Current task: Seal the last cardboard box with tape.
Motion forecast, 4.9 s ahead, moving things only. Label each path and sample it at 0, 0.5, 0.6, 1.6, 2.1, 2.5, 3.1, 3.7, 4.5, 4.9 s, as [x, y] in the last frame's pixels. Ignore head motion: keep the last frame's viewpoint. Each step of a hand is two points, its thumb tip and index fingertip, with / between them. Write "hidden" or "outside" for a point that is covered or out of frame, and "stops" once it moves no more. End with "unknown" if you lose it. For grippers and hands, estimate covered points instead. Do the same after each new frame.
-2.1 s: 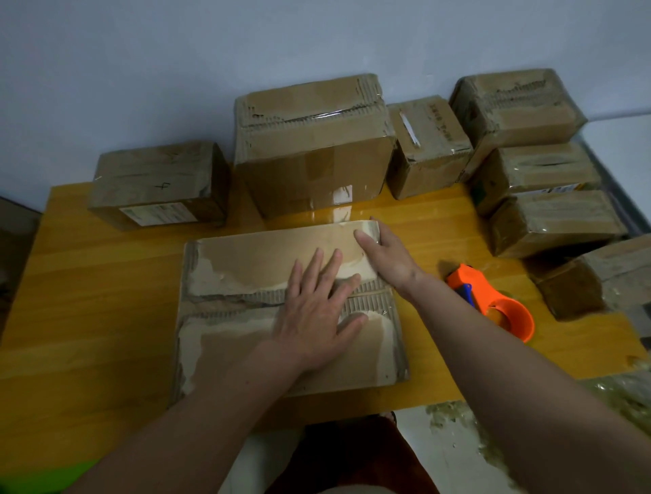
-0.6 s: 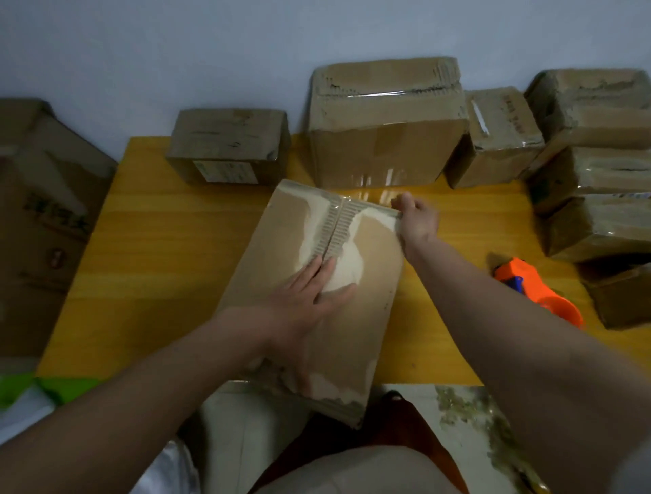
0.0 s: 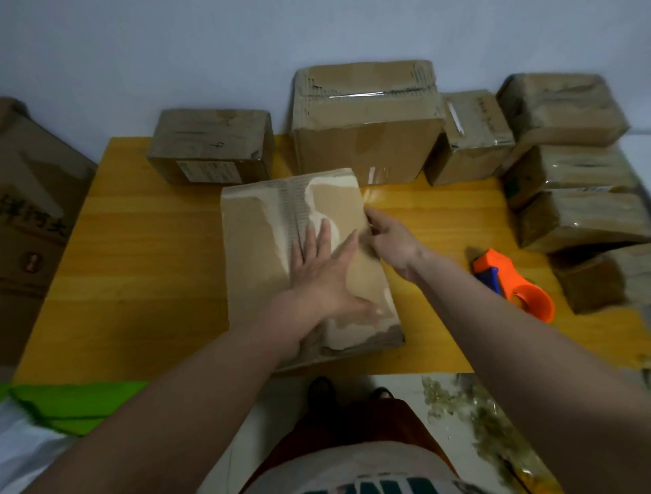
cardboard box with pale torn patches: [305, 267] [307, 270] [305, 266] [330, 246] [341, 243] stops
orange and blue tape dispenser: [512, 285] [512, 285] [512, 285] [512, 285] [515, 288] [506, 277] [513, 247] [518, 239] [459, 207] [458, 205]
left hand: [383, 315]/[358, 228] [263, 377]/[319, 292] [294, 380]/[326, 283] [436, 289]/[435, 230] [441, 286]/[439, 232] [452, 269]/[438, 234] [489, 165]/[499, 190] [429, 130]/[428, 136] [395, 155]/[389, 160] [403, 150]/[393, 167]
right hand: [368, 242]/[352, 211] [368, 237]/[358, 225] [366, 232]/[351, 211] [480, 275]/[483, 247] [501, 301]/[520, 288] [497, 296]/[504, 305] [522, 272]/[500, 266] [518, 239]/[496, 254] [443, 190]/[441, 218] [445, 189]/[440, 221]

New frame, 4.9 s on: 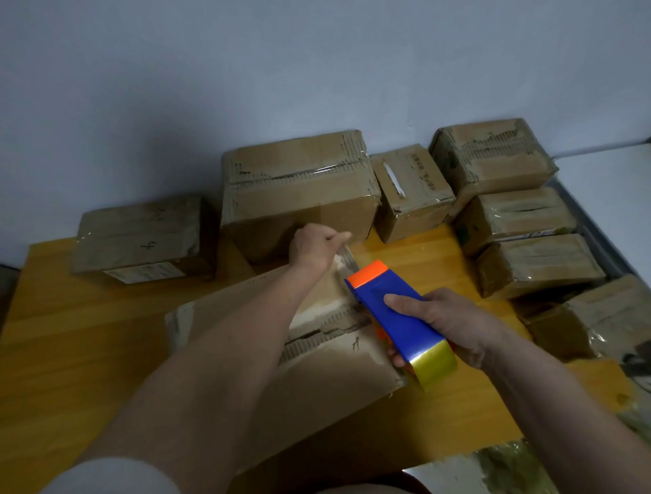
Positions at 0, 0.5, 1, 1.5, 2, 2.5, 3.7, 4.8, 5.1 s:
orange and blue tape dispenser: [400, 320] [403, 322] [448, 407] [446, 414] [473, 489] outside [473, 377] [478, 384] [478, 384]
left hand: [343, 231]/[336, 251] [344, 273]/[351, 245] [349, 281]/[352, 249] [381, 404]/[384, 319] [390, 395]/[396, 331] [403, 364]/[394, 314] [418, 395]/[383, 312] [399, 392]/[360, 314] [399, 393]/[359, 318]
right hand: [382, 307]/[387, 328] [384, 306]/[388, 331] [429, 388]/[442, 423] [429, 397]/[430, 427] [462, 482]/outside outside [462, 396]/[483, 387] [414, 349]/[407, 320] [388, 344]/[377, 325]

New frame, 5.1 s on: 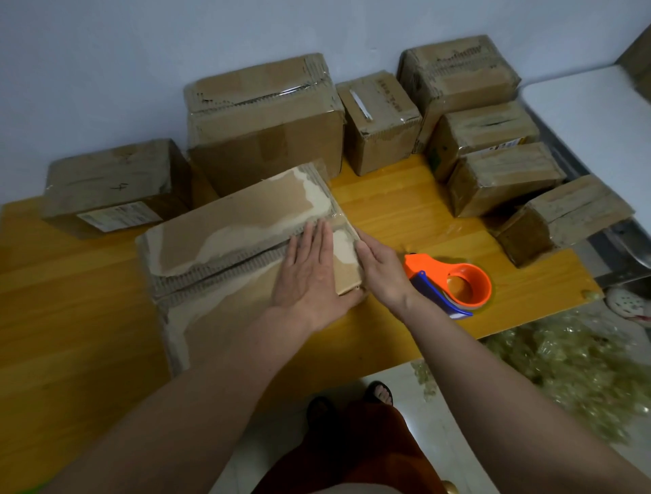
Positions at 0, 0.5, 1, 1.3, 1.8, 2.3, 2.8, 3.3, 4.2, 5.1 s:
cardboard box with pale torn patches: [249, 268] [256, 283] [254, 281] [254, 281] [254, 281] [254, 281] [254, 281] [250, 270] [105, 321] [31, 265]
left hand: [368, 286]/[325, 217] [367, 335]/[332, 253] [335, 263]/[320, 219] [334, 262]/[319, 218] [333, 261]/[318, 216] [329, 258]/[314, 215] [332, 261]/[316, 218] [176, 264]/[140, 260] [50, 374]/outside [0, 293]/outside
right hand: [356, 244]/[347, 231] [334, 226]/[344, 201] [331, 222]/[340, 193] [344, 208]/[349, 200] [327, 196]/[341, 175] [335, 216]/[336, 206] [366, 303]/[358, 283] [357, 255]/[344, 256] [189, 335]/[202, 274] [106, 299]/[137, 257]

